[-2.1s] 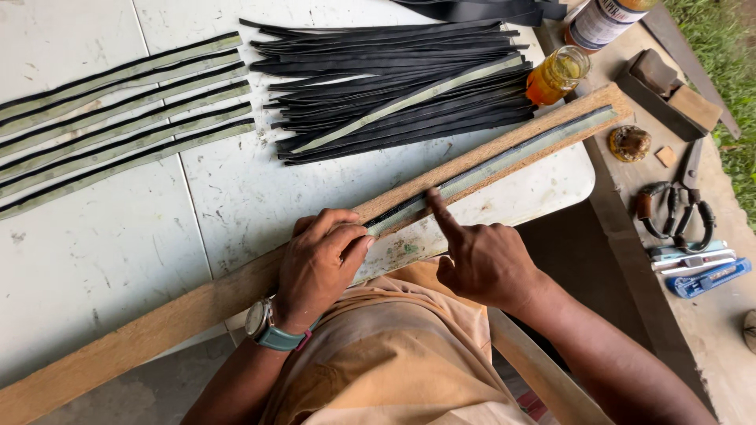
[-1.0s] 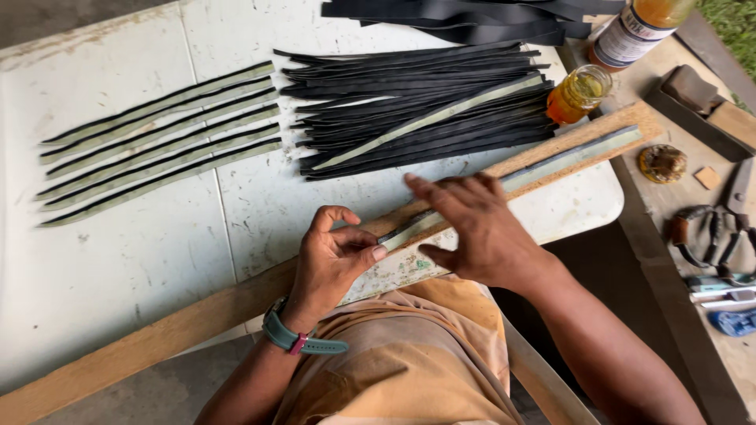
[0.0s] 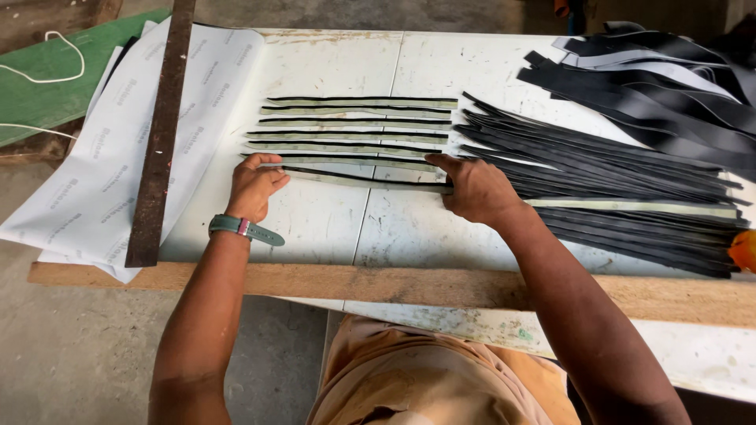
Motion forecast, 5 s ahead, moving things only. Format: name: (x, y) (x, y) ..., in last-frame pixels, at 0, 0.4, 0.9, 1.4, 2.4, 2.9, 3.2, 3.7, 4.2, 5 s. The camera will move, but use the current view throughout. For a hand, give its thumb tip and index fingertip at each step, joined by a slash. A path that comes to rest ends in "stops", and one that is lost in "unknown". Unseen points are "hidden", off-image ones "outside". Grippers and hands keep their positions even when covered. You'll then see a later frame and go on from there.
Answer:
narrow pale green strip with black edge: (354, 181) (343, 179) (331, 175) (316, 178) (368, 180) stops
narrow pale green strip with black edge: (620, 207) (620, 207) (620, 207) (620, 207) (620, 207) (676, 200) (678, 231) (705, 299) (688, 298) (683, 295)
left hand: (281, 172)/(279, 161) (237, 172)/(236, 165) (220, 170)/(226, 161) (221, 183)/(210, 158) (444, 168)/(446, 155) (602, 186)/(596, 188) (567, 197)/(559, 198) (545, 290)/(543, 283) (546, 292)/(537, 285) (538, 296)/(533, 288)
right hand: (455, 200)/(431, 156) (452, 193)/(437, 144) (437, 206)/(417, 143) (429, 205)/(411, 144) (598, 203)/(595, 158) (635, 197)/(648, 144) outside outside outside outside

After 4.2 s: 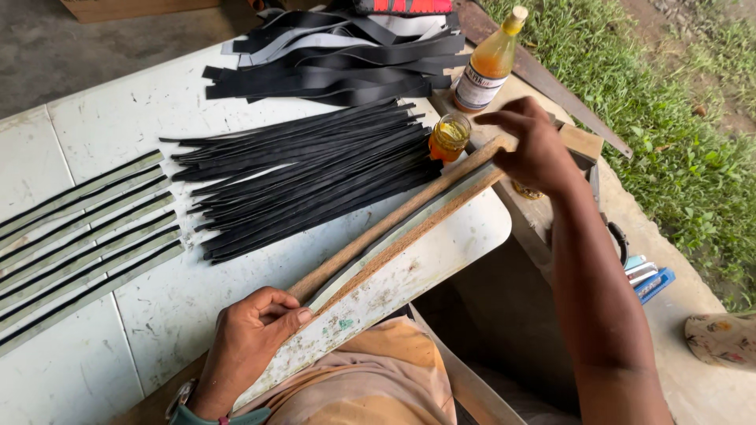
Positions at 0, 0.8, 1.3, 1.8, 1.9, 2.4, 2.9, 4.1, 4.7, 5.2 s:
narrow pale green strip with black edge: (402, 236) (391, 233) (400, 239) (401, 240) (403, 241) (395, 243) (393, 238) (366, 257) (335, 277) (330, 270)
left hand: (307, 312)/(301, 307) (307, 317)/(304, 308) (312, 321)/(306, 311) (305, 329)/(304, 315) (304, 329)/(304, 315) (308, 321)/(306, 306) (311, 322)/(305, 303) (300, 321)/(300, 314) (287, 316)/(288, 306) (289, 329)/(278, 307)
right hand: (502, 154)/(481, 121) (509, 165)/(477, 143) (517, 209)/(506, 158) (504, 223)/(485, 164) (497, 231)/(476, 174) (461, 263)/(433, 218) (488, 153)/(458, 134) (397, 327)/(376, 242) (344, 358)/(323, 286) (454, 162)/(456, 142)

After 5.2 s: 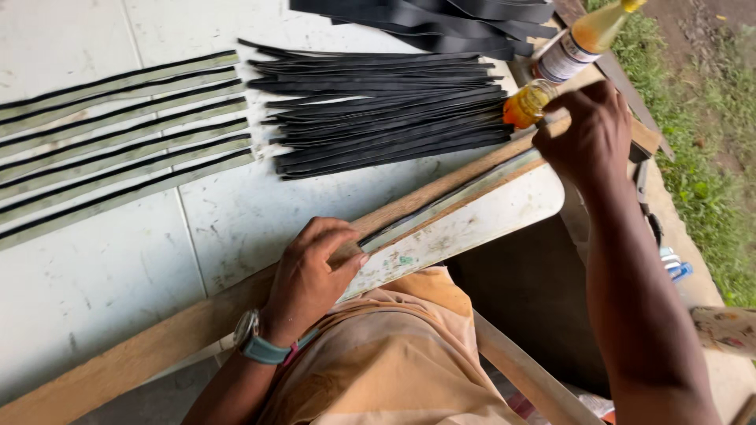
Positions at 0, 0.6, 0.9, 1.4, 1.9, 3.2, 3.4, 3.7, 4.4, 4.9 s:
narrow pale green strip with black edge: (461, 192) (459, 196) (460, 195) (465, 189) (464, 191) (474, 180) (472, 183) (473, 181) (474, 180) (479, 182)
left hand: (362, 258)/(353, 234) (365, 263)/(355, 243) (362, 263)/(353, 244) (350, 242)/(351, 232) (363, 251)/(357, 242) (381, 283)/(366, 247) (376, 263)/(365, 238) (373, 269)/(359, 239) (375, 258)/(368, 242) (376, 252)/(375, 240)
right hand: (538, 129)/(548, 109) (531, 126)/(536, 109) (518, 170)/(524, 106) (403, 303)/(371, 227) (436, 263)/(416, 207) (464, 238)/(455, 188) (464, 238)/(455, 189) (462, 234)/(453, 186) (468, 233)/(455, 189) (471, 233)/(458, 189)

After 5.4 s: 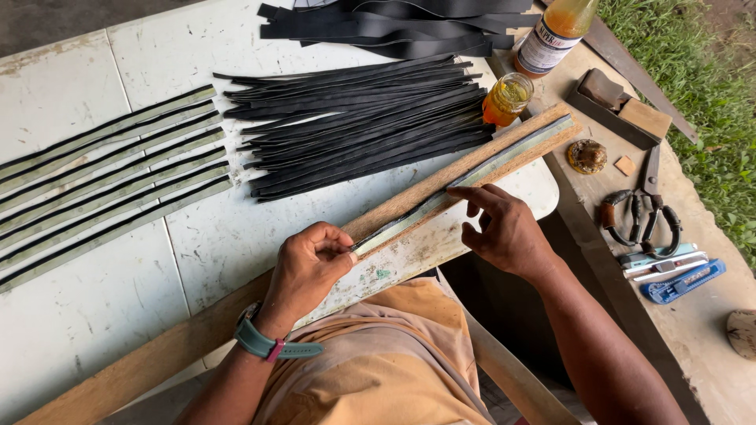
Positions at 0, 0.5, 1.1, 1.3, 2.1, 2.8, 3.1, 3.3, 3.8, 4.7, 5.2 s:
narrow pale green strip with black edge: (462, 183) (443, 194) (446, 205) (441, 201) (431, 207) (438, 196) (437, 186) (439, 183) (441, 178) (433, 189) (329, 197)
left hand: (353, 255)/(350, 246) (327, 251)/(336, 246) (339, 261)/(335, 251) (334, 258)/(332, 247) (324, 262)/(317, 244) (326, 256)/(316, 237) (320, 251)/(307, 229) (320, 246)/(306, 224) (312, 237)/(300, 218) (299, 270)/(298, 262) (144, 240)/(133, 215)
right hand: (471, 232)/(452, 190) (554, 122)/(514, 87) (559, 129)/(520, 94) (565, 131)/(527, 105) (540, 147)/(522, 106) (457, 255)/(444, 172) (424, 266)/(403, 194) (395, 277)/(370, 208) (363, 286)/(338, 226) (335, 257)/(305, 192) (318, 233)/(278, 160)

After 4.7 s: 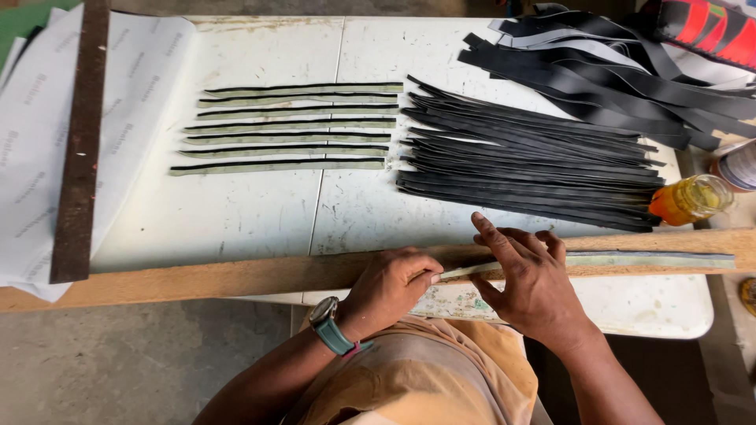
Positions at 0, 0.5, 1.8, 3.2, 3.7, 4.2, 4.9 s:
narrow pale green strip with black edge: (585, 259) (468, 226) (266, 178) (298, 181) stops
wide black strip with white backing: hidden hidden hidden hidden (628, 81) (720, 20) (742, 205)
left hand: (436, 277)/(437, 269) (330, 200)/(330, 180) (131, 194)/(128, 175) (515, 154)/(520, 131) (622, 107)/(620, 100) (726, 14)/(719, 8) (685, 220)/(677, 190)
right hand: (472, 279)/(476, 211) (465, 251)/(462, 177) (398, 213)/(375, 156) (549, 212)/(592, 180) (713, 222)/outside outside outside

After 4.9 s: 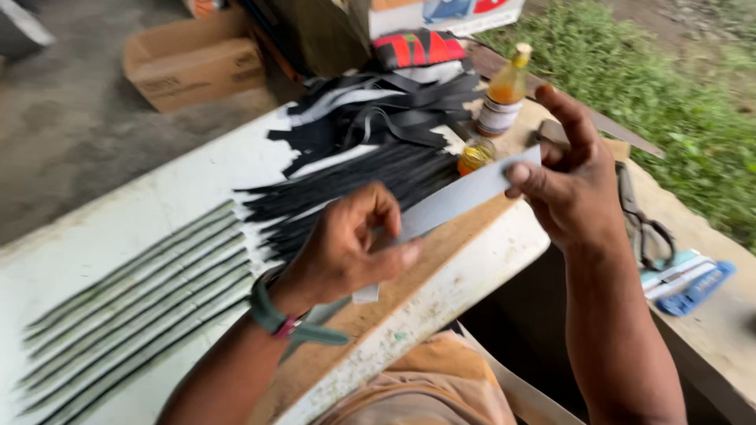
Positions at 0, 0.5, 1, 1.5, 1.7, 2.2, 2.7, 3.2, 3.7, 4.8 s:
wide black strip with white backing: (443, 205) (430, 237) (418, 255) (412, 268) (409, 267) (407, 268) (408, 263) (401, 257) (396, 268) (401, 266)
left hand: (407, 247)/(392, 224) (342, 310)/(341, 296) (333, 321)/(329, 312) (333, 345)/(330, 331) (322, 344)/(321, 331) (312, 346)/(309, 335) (313, 337)/(302, 323) (311, 326)/(302, 317) (301, 332)/(305, 323) (304, 342)/(301, 328)
right hand: (519, 163)/(539, 90) (519, 166)/(533, 129) (519, 167)/(478, 146) (505, 164)/(465, 154) (524, 178)/(487, 151) (518, 241)/(502, 182) (456, 314)/(424, 244) (389, 360)/(353, 303) (456, 193)/(437, 164) (516, 238)/(492, 176)

